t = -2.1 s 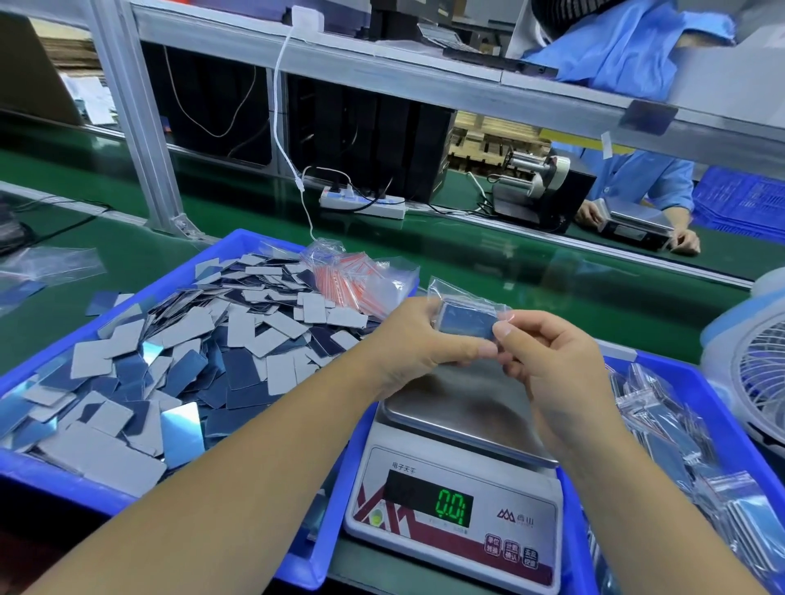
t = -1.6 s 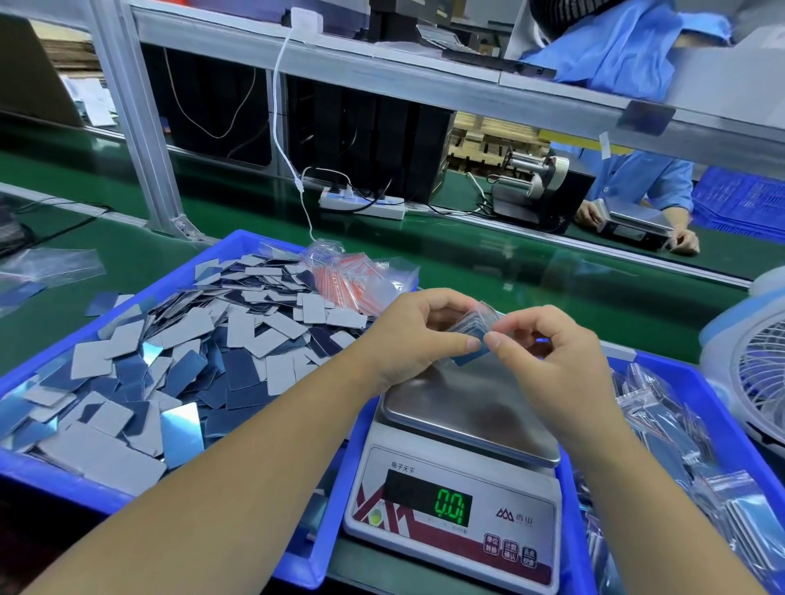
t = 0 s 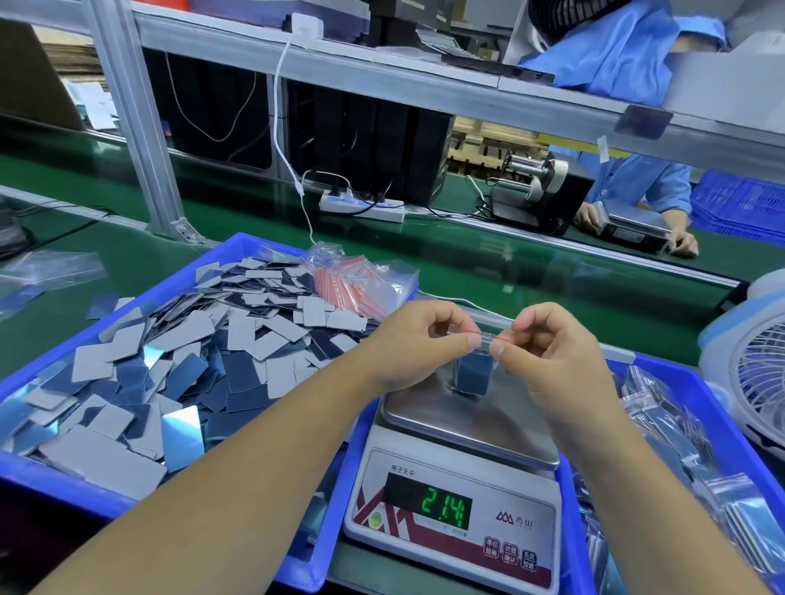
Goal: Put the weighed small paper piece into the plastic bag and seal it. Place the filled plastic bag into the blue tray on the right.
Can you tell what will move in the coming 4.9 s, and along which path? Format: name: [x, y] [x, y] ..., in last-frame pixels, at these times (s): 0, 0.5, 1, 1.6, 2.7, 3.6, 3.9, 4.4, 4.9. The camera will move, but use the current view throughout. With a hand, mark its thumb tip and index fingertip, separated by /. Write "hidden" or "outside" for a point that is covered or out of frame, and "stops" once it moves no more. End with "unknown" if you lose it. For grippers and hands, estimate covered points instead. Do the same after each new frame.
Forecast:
small clear zip bag of rectangular pieces: [473, 367] [473, 373] [479, 380] [488, 380] [468, 375] [468, 375] [468, 375] [470, 371] [547, 381]
left hand: [480, 339]/[480, 340] [480, 343]/[483, 346] [484, 346]/[484, 347] [468, 345]/[464, 346] [422, 281]/[385, 313] [438, 311]/[418, 326] [437, 311]/[417, 328] [440, 317]/[422, 331] [443, 325]/[428, 337]
right hand: [488, 345]/[511, 331] [483, 352]/[508, 339] [487, 353]/[521, 345] [498, 352]/[547, 346] [487, 356]/[499, 354] [485, 358]/[491, 354] [484, 359]/[491, 354] [449, 361]/[467, 340] [545, 391]/[548, 378]

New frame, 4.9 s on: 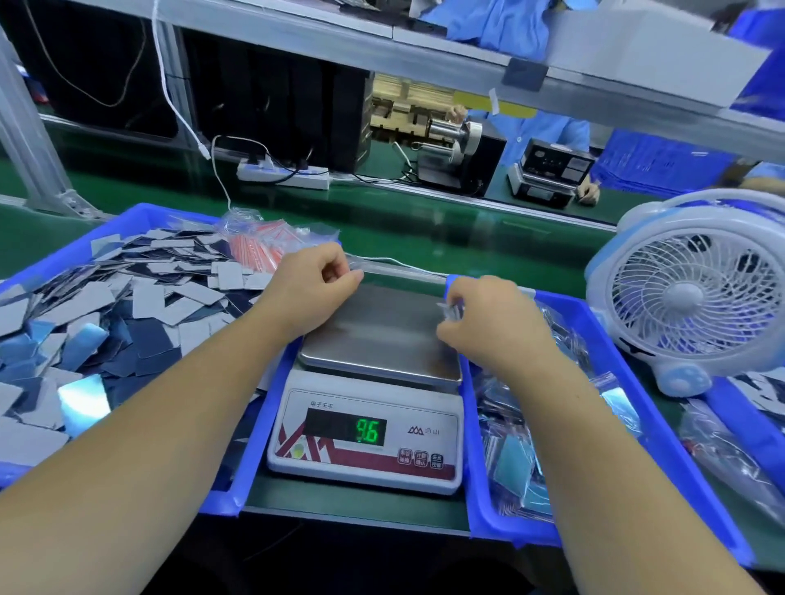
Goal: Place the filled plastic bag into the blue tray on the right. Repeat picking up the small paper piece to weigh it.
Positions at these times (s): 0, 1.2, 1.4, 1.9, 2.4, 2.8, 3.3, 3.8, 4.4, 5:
left hand: [355, 273]/[341, 285] [205, 282]/[202, 278] [221, 319]/[231, 283] [250, 285]/[255, 270] [205, 268]/[219, 272] [218, 267]/[225, 278] [239, 276]/[237, 273] [244, 326]/[237, 314] [241, 351]/[232, 318] [266, 345]/[251, 328]
right hand: [448, 322]/[451, 311] [340, 296]/[344, 294] [340, 305]/[334, 303] [343, 309]/[331, 312] [346, 313]/[335, 317] [344, 314]/[333, 320] [343, 316]/[334, 322] [343, 315]/[334, 323] [339, 317]/[331, 324] [342, 309]/[333, 319]

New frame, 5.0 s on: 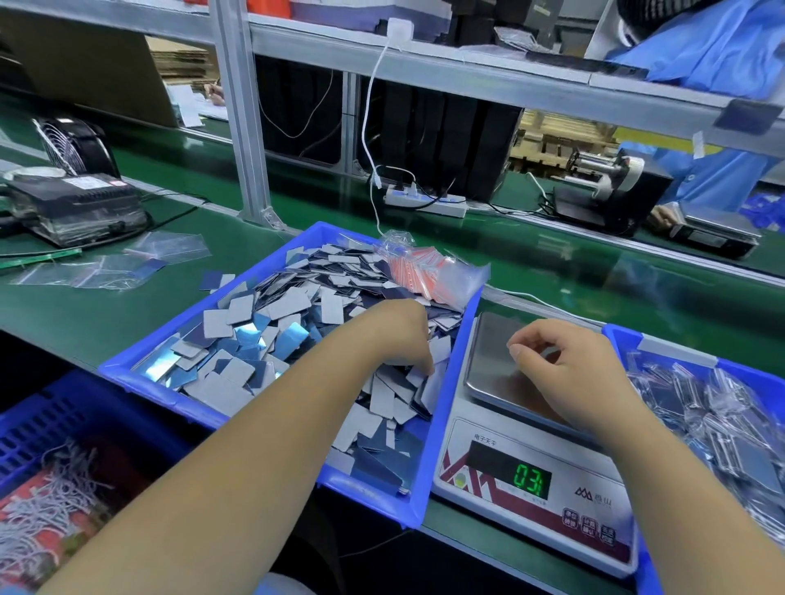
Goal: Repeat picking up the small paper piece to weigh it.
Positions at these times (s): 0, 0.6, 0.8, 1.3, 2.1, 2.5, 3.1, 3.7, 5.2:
bunch of white and blue rectangular pieces: hidden [432, 361] [423, 353] [422, 337] [567, 356] [567, 371] [574, 387] stops
left hand: [429, 368]/[415, 349] [418, 350]/[424, 338] [408, 345]/[415, 334] [406, 333]/[407, 328] [536, 345]/[552, 329] [538, 353]/[532, 335] [483, 300]/[490, 314] [476, 302]/[483, 311] [453, 310]/[447, 302]
right hand: [514, 348]/[509, 358] [519, 346]/[514, 354] [518, 344]/[512, 354] [518, 344]/[512, 354] [609, 312]/[602, 322] [600, 336]/[595, 346] [597, 341]/[591, 352] [592, 344]/[587, 355] [587, 342]/[581, 354]

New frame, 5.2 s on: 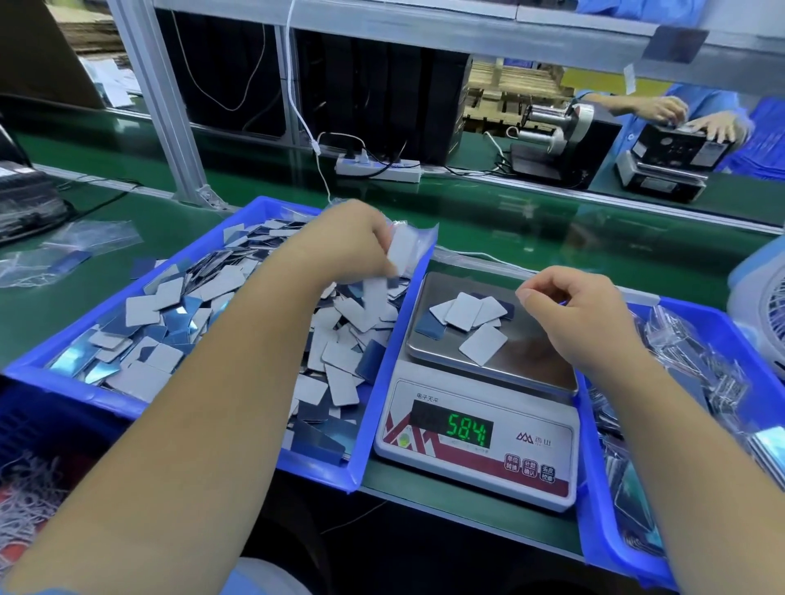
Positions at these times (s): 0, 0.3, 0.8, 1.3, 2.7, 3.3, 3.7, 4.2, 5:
few white and blue rectangular pieces: [388, 272] [488, 304] [487, 328] [487, 328] hidden hidden hidden hidden hidden
left hand: [390, 272]/[383, 263] [492, 303]/[496, 273] [477, 284]/[484, 294] [437, 269]/[447, 277] [449, 267]/[459, 264] [451, 272]/[454, 260] [453, 274]/[452, 261] [473, 325]/[437, 287] [478, 327]/[442, 307]
right hand: [525, 290]/[518, 302] [534, 288]/[528, 299] [533, 286]/[527, 297] [541, 298]/[537, 293] [470, 320]/[482, 316] [507, 306]/[523, 307] [496, 314]/[521, 310] [461, 333]/[495, 312] [475, 330]/[500, 314]

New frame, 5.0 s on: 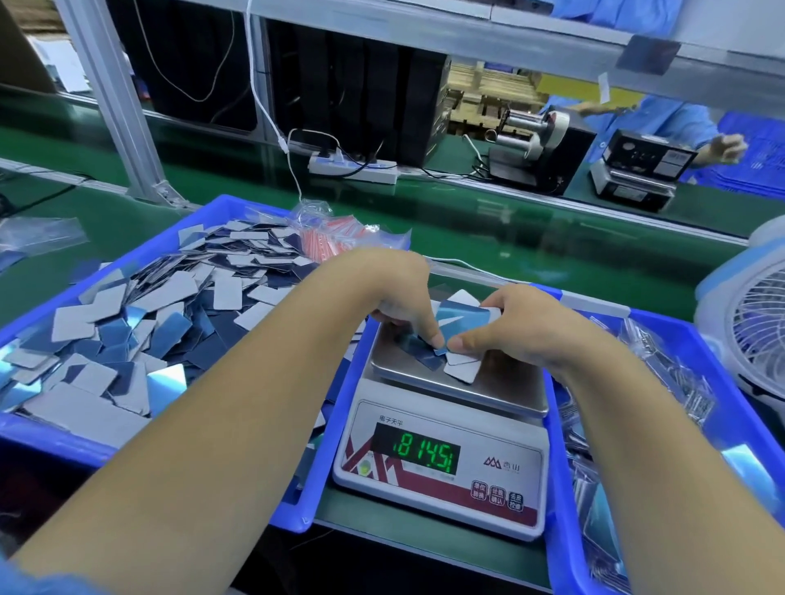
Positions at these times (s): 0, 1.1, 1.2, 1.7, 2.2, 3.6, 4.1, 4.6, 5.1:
bunch of white and blue rectangular pieces: [454, 330] [489, 292] [488, 292] [490, 294] [478, 297] [477, 307] [469, 309] [479, 311] [473, 308]
left hand: [447, 342]/[411, 319] [431, 353]/[432, 324] [426, 351]/[428, 333] [416, 267]/[427, 268] [449, 278]/[461, 296] [450, 326]/[505, 259] [443, 319]/[465, 288] [448, 325]/[471, 283] [444, 308]/[467, 290]
right hand: [444, 346]/[471, 327] [484, 309]/[501, 292] [480, 310]/[494, 291] [486, 313]/[493, 293] [476, 310]/[478, 291] [463, 329]/[453, 292] [468, 330]/[459, 291] [461, 327]/[460, 286] [463, 329]/[471, 290]

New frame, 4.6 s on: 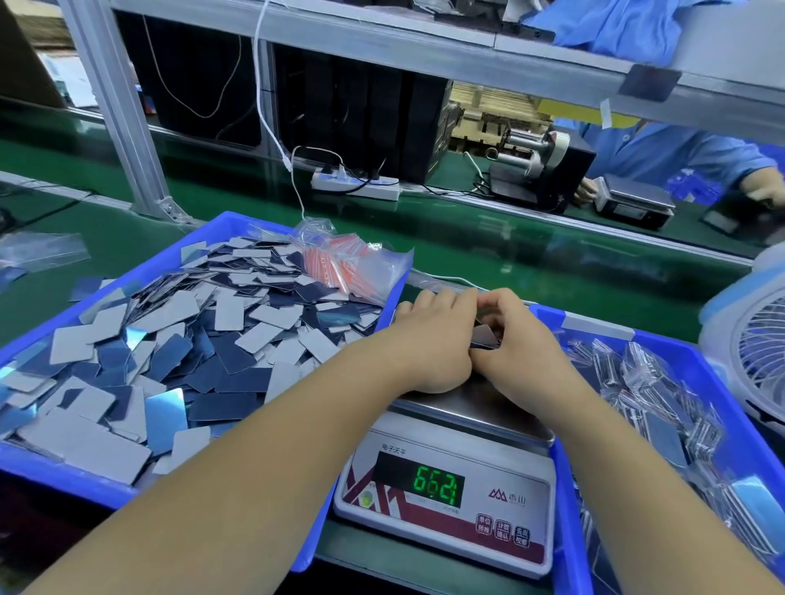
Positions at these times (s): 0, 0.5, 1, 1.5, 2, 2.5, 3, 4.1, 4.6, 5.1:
left hand: [451, 349]/[475, 305] [448, 332]/[472, 314] [461, 330]/[478, 311] [460, 329]/[487, 301] [460, 328]/[477, 311] [436, 300]/[467, 287] [456, 284]/[484, 276] [455, 327]/[459, 334] [452, 326]/[453, 333] [437, 321]/[444, 327]
right hand: [465, 352]/[464, 310] [467, 353]/[476, 314] [470, 353]/[480, 310] [476, 354]/[490, 337] [470, 349]/[469, 328] [468, 350]/[466, 332] [458, 345]/[456, 331] [471, 349]/[462, 332] stops

